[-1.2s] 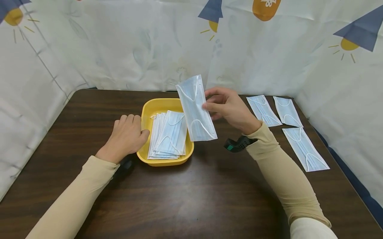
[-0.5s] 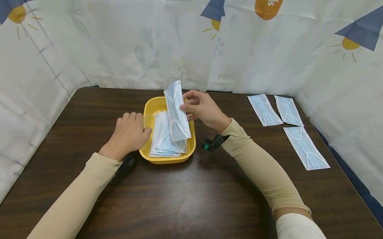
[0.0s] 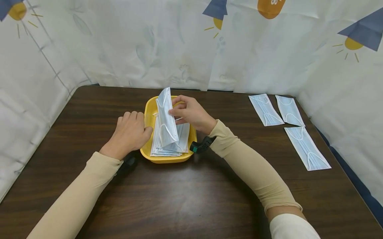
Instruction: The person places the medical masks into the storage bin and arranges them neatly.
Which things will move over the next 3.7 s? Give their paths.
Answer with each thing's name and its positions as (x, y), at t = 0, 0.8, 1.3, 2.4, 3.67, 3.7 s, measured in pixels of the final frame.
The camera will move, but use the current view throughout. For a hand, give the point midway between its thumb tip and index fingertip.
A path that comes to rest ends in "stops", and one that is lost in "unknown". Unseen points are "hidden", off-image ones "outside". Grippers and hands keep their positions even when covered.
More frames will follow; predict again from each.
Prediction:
light blue medical mask: (167, 119) (165, 121) (167, 125) (168, 131) stops
right hand: (163, 109) (162, 111) (166, 114) (177, 112) (217, 104) (217, 104)

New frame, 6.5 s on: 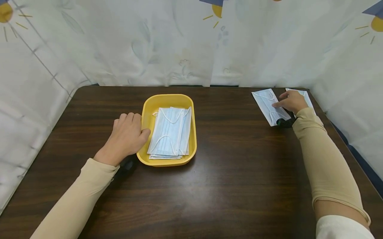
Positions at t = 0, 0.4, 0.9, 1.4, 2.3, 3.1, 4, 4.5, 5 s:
light blue medical mask: (271, 107) (269, 109) (268, 109) (267, 112) (261, 113) (256, 113) (248, 114) (243, 114) (233, 114)
right hand: (275, 101) (273, 105) (272, 109) (273, 110) (266, 110) (261, 110) (254, 111) (248, 111) (239, 111)

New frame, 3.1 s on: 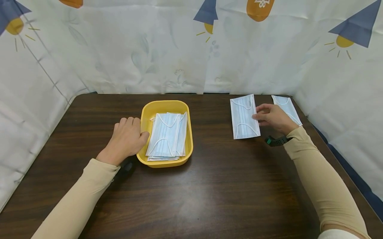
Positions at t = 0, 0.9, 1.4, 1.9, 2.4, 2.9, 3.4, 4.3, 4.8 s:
light blue medical mask: (245, 117) (238, 117) (233, 117) (225, 117) (213, 118) (198, 118) (182, 120) (171, 123) (166, 125)
right hand: (249, 114) (243, 114) (238, 115) (229, 114) (218, 115) (203, 115) (187, 116) (175, 118) (169, 119)

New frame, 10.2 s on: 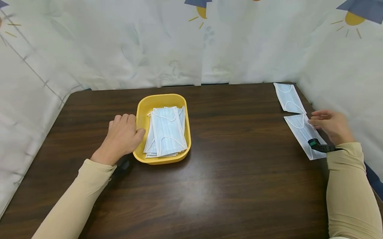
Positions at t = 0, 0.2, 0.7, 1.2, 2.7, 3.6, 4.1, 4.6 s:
light blue medical mask: (306, 136) (306, 136) (306, 136) (305, 135) (293, 131) (284, 129) (277, 126) (272, 121)
right hand: (306, 118) (308, 122) (311, 126) (311, 129) (299, 121) (289, 118) (283, 114) (278, 110)

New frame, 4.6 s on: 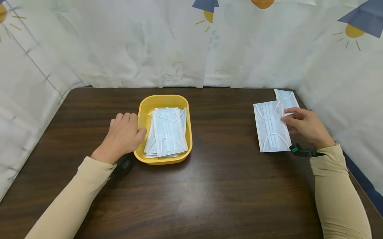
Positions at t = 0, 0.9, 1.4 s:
light blue medical mask: (272, 126) (261, 120) (249, 118)
right hand: (279, 115) (269, 110) (257, 108)

